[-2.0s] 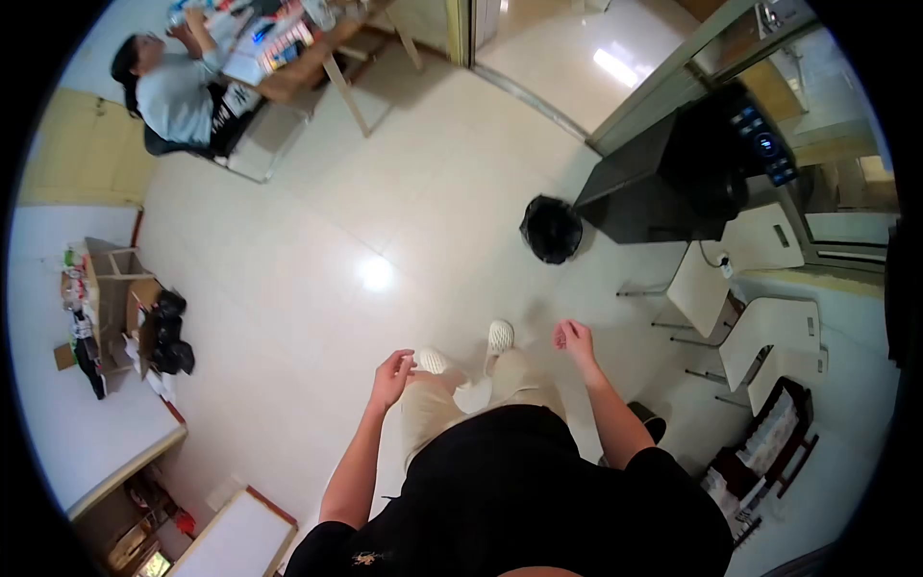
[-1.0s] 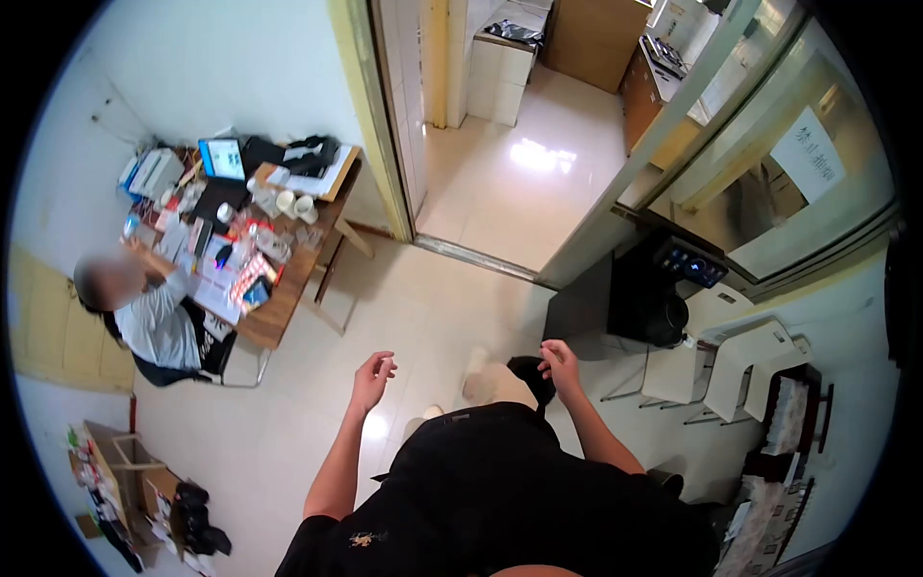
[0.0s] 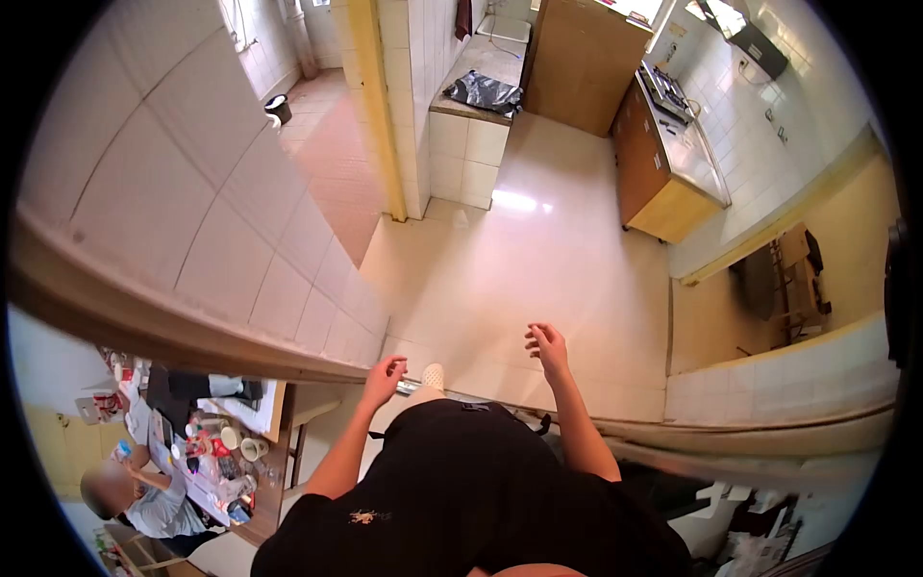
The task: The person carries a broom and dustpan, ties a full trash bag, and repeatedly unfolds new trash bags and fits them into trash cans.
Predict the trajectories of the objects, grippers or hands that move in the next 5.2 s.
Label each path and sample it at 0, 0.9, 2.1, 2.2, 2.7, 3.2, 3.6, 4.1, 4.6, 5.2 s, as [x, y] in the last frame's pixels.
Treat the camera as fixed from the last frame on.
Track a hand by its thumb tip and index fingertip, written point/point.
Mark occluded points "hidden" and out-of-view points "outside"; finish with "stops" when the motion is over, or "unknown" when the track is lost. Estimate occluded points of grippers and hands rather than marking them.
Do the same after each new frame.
black trash bag: [483, 92] [483, 92] [488, 89] [489, 92] [492, 82] [492, 75] [486, 87] [486, 80] stops
left hand: [403, 365]/[404, 361] [485, 130]/[482, 133] [473, 75]/[470, 75] [470, 79]/[467, 79] [483, 70]/[482, 72] [498, 72]/[496, 74] [508, 86]/[506, 89] [497, 84]/[496, 88] [490, 67]/[493, 69] [496, 68]/[498, 70]
right hand: [534, 327]/[529, 327] [590, 127]/[586, 129] [560, 75]/[558, 78] [553, 68]/[551, 71] [538, 56]/[536, 59] [496, 60]/[493, 61] [481, 79]/[481, 80] [481, 69]/[480, 67] [496, 63]/[494, 64] [494, 66]/[495, 70]

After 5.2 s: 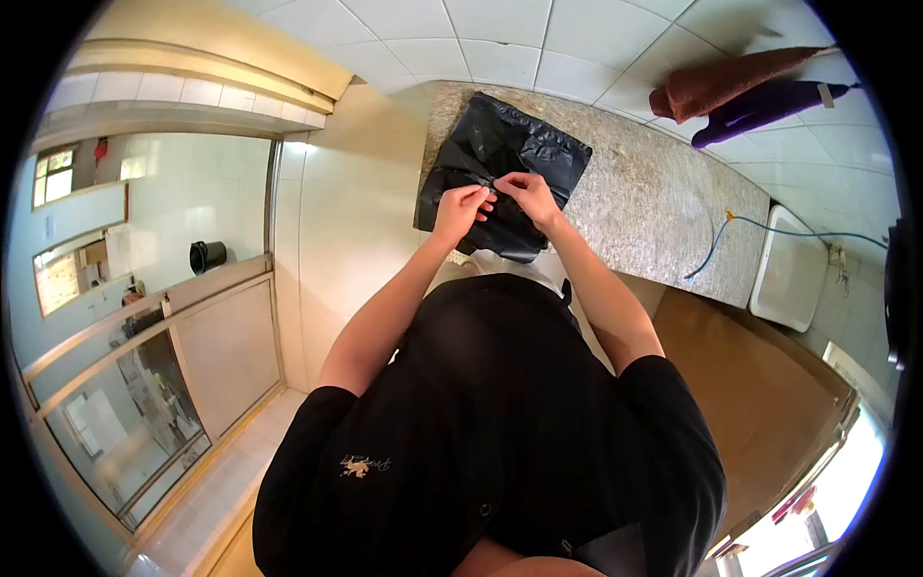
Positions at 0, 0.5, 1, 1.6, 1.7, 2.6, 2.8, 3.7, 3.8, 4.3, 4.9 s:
black trash bag: [498, 176] [467, 202] [407, 288] [265, 348] [254, 335] [169, 269] [161, 253] [130, 232] [123, 238] [111, 253] [105, 286]
left hand: [486, 189]/[493, 194] [388, 237]/[398, 233] [349, 322]/[355, 309] [237, 353]/[238, 345] [212, 358]/[211, 348] [159, 302]/[158, 293] [153, 284]/[153, 275] [132, 263]/[134, 260] [130, 269]/[133, 268] [110, 266]/[111, 265] [104, 287]/[105, 288]
right hand: [499, 185]/[497, 187] [542, 125]/[545, 118] [504, 232]/[485, 187] [328, 298]/[334, 293] [288, 299]/[300, 296] [169, 236]/[174, 234] [157, 220]/[161, 221] [124, 209]/[124, 209] [114, 218]/[114, 218] [108, 251]/[108, 249] [105, 288]/[104, 285]

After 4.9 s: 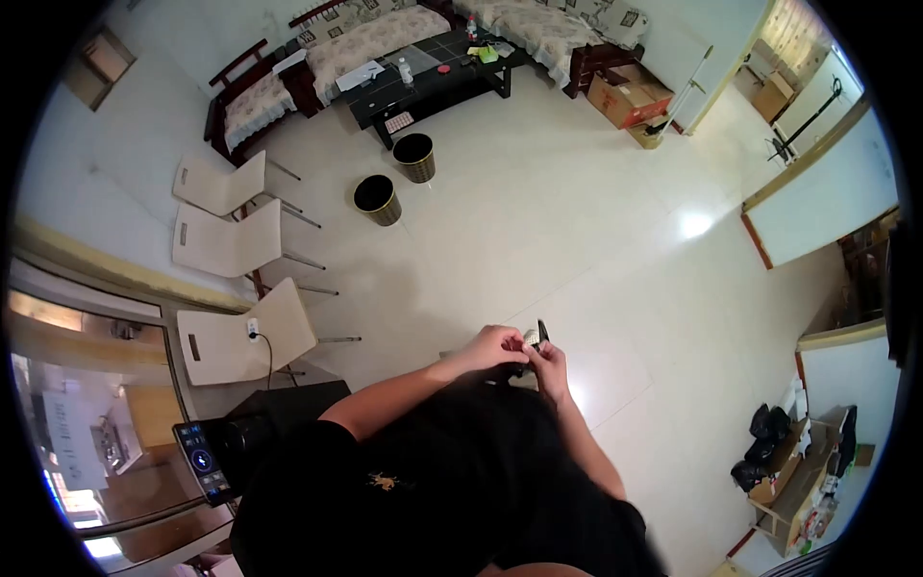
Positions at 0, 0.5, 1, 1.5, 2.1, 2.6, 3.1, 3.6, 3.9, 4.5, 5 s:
black trash bag: [519, 361] [530, 175] [480, 88] [466, 56] [408, 79] [386, 88] [363, 80] [364, 98] [282, 47] [334, 86] [386, 117]
left hand: [524, 356]/[520, 349] [517, 166]/[516, 170] [440, 83]/[444, 83] [436, 57]/[439, 63] [386, 99]/[388, 99] [360, 101]/[361, 104] [368, 79]/[360, 83] [339, 120]/[338, 119] [289, 60]/[272, 53] [310, 114]/[301, 123] [417, 120]/[419, 125]
right hand: [526, 344]/[532, 354] [530, 166]/[537, 171] [526, 93]/[530, 96] [483, 45]/[478, 47] [422, 64]/[416, 63] [397, 74]/[391, 75] [365, 75]/[357, 77] [339, 91]/[338, 97] [303, 37]/[288, 35] [310, 70]/[323, 72] [408, 91]/[414, 93]

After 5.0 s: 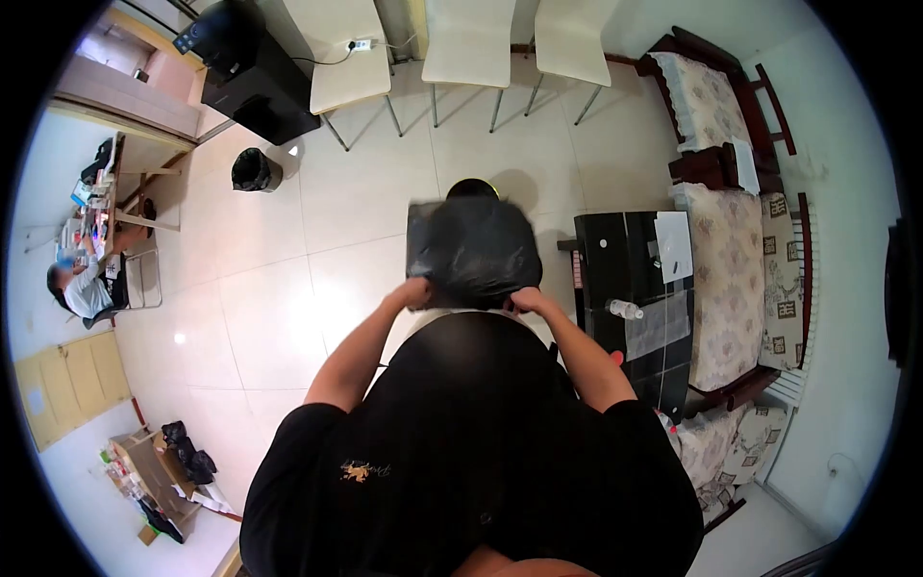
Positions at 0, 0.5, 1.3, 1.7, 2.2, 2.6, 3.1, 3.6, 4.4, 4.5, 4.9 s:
black trash bag: [472, 252] [459, 234] [517, 279] [416, 224] [454, 215] [479, 201] [471, 197] [470, 200] [459, 217] [459, 218] [470, 209]
left hand: [429, 293]/[429, 293] [446, 224]/[461, 202] [459, 240]/[454, 247] [355, 173]/[357, 180] [406, 191]/[411, 192] [457, 197]/[462, 191] [464, 188]/[464, 187] [457, 194]/[460, 195] [431, 198]/[431, 205] [431, 201]/[430, 207] [449, 172]/[449, 177]
right hand: [504, 300]/[503, 307] [463, 230]/[479, 186] [580, 317]/[582, 302] [497, 282]/[496, 274] [513, 258]/[519, 252] [505, 210]/[507, 203] [488, 204]/[491, 199] [487, 202]/[486, 202] [483, 240]/[498, 230] [485, 239]/[496, 230] [514, 212]/[518, 213]

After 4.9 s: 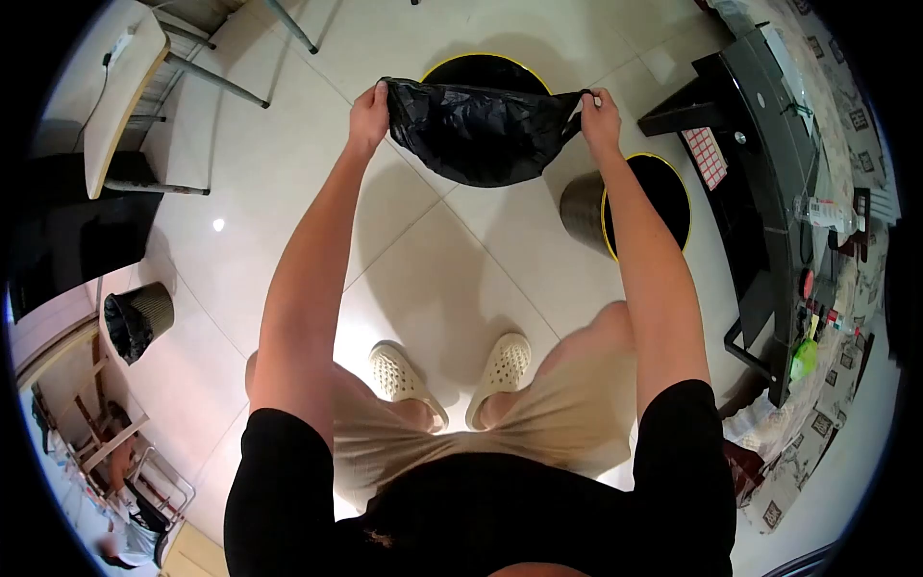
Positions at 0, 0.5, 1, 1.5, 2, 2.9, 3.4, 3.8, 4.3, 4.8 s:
black trash bag: [483, 133] [480, 123] [472, 140] [417, 268] [417, 249] [384, 272] [353, 289] [243, 466] [129, 455] [92, 334]
yellow-rimmed trash can: [485, 118] [485, 118] [472, 126] [414, 251] [416, 254] [380, 284] [349, 295] [272, 446] [138, 449] [95, 332]
left hand: [383, 83]/[391, 95] [392, 99]/[383, 90] [401, 129]/[394, 125] [347, 246]/[336, 239] [341, 198]/[337, 201] [411, 239]/[409, 231] [385, 275]/[385, 271] outside outside outside
right hand: [582, 92]/[586, 92] [589, 93]/[595, 83] [540, 118]/[541, 101] [480, 228]/[483, 212] [475, 179]/[484, 178] [413, 236]/[405, 218] [403, 242]/[400, 227] [311, 453]/[327, 439] [130, 470]/[134, 449] [94, 334]/[100, 327]

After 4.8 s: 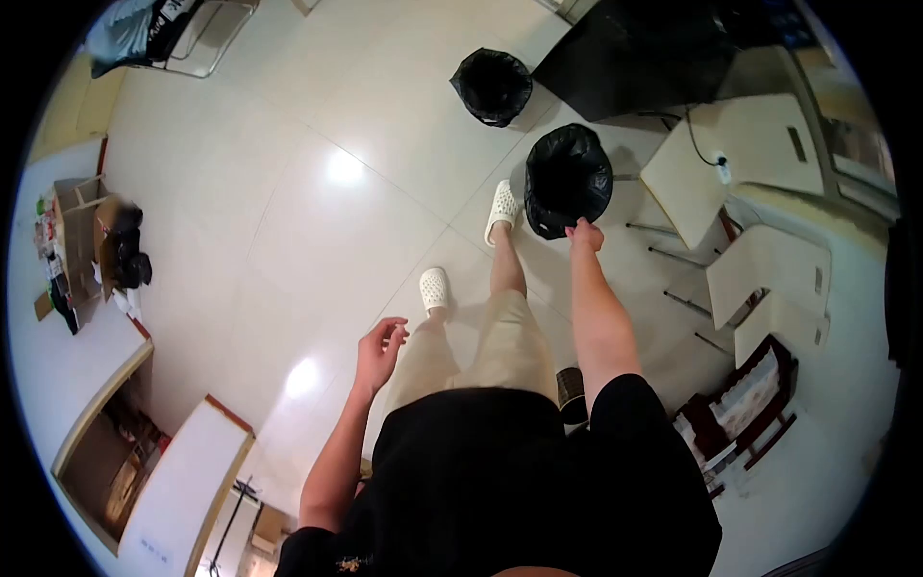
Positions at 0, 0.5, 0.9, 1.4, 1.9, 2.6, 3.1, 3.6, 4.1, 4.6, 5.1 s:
black trash bag: [568, 180] [555, 128] [555, 130] [555, 130] hidden hidden hidden hidden hidden hidden hidden
yellow-rimmed trash can: [568, 183] [556, 130] [555, 131] [555, 131] hidden hidden hidden hidden hidden hidden hidden
left hand: [401, 329]/[404, 324] [484, 255]/[484, 255] [443, 160]/[443, 162] outside unknown
right hand: [580, 216]/[581, 221] [564, 157]/[564, 161] [570, 139]/[567, 149] outside outside unknown

